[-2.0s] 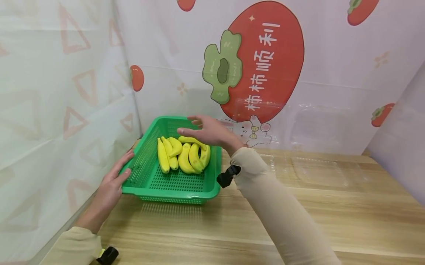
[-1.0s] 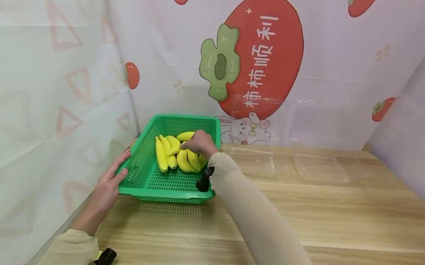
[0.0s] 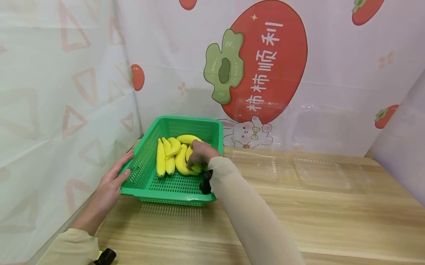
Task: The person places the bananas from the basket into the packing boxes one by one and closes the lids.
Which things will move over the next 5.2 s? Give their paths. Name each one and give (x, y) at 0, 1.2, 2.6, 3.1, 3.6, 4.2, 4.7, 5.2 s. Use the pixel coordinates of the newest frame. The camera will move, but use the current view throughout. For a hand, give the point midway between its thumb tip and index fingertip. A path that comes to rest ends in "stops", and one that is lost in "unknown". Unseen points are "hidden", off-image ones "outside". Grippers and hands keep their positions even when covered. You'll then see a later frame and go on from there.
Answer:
yellow banana: (190, 156) (193, 157) (189, 148) (185, 142) (183, 141) (182, 140) (183, 136) (184, 133)
right hand: (188, 156) (191, 154) (187, 147) (182, 141) (183, 141) (182, 140) (183, 136) (184, 132)

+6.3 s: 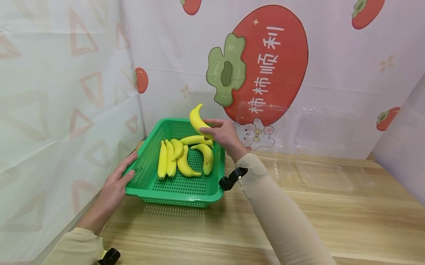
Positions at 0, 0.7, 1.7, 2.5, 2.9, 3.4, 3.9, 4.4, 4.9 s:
yellow banana: (200, 124) (208, 132) (222, 138) (239, 136) (244, 136) (249, 138) (250, 143) (247, 151) (246, 157)
right hand: (201, 125) (209, 131) (225, 141) (242, 137) (248, 137) (253, 139) (254, 145) (252, 154) (252, 160)

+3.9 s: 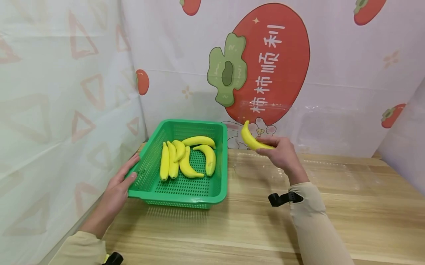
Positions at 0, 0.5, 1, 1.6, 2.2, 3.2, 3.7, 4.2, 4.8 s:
yellow banana: (252, 143) (250, 150) (249, 155) (249, 158) (249, 158) (250, 162) stops
right hand: (257, 144) (254, 154) (254, 160) (254, 163) (255, 163) (257, 153) (256, 151) (256, 149) (247, 148)

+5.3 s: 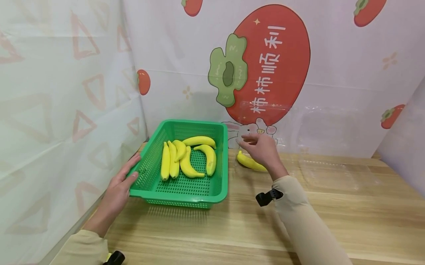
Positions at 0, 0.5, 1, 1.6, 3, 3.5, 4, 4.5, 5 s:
right hand: (240, 141) (228, 135) (220, 129) (211, 123) (182, 127) (177, 129) (179, 135) (177, 148) (178, 148)

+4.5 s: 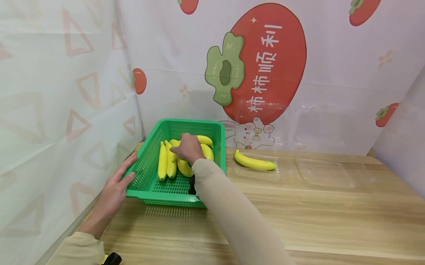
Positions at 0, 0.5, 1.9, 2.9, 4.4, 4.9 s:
yellow banana: (177, 145) (176, 145) (179, 145) (180, 134) (180, 127) (180, 127)
right hand: (174, 147) (175, 147) (181, 144) (180, 131) (179, 124) (179, 124)

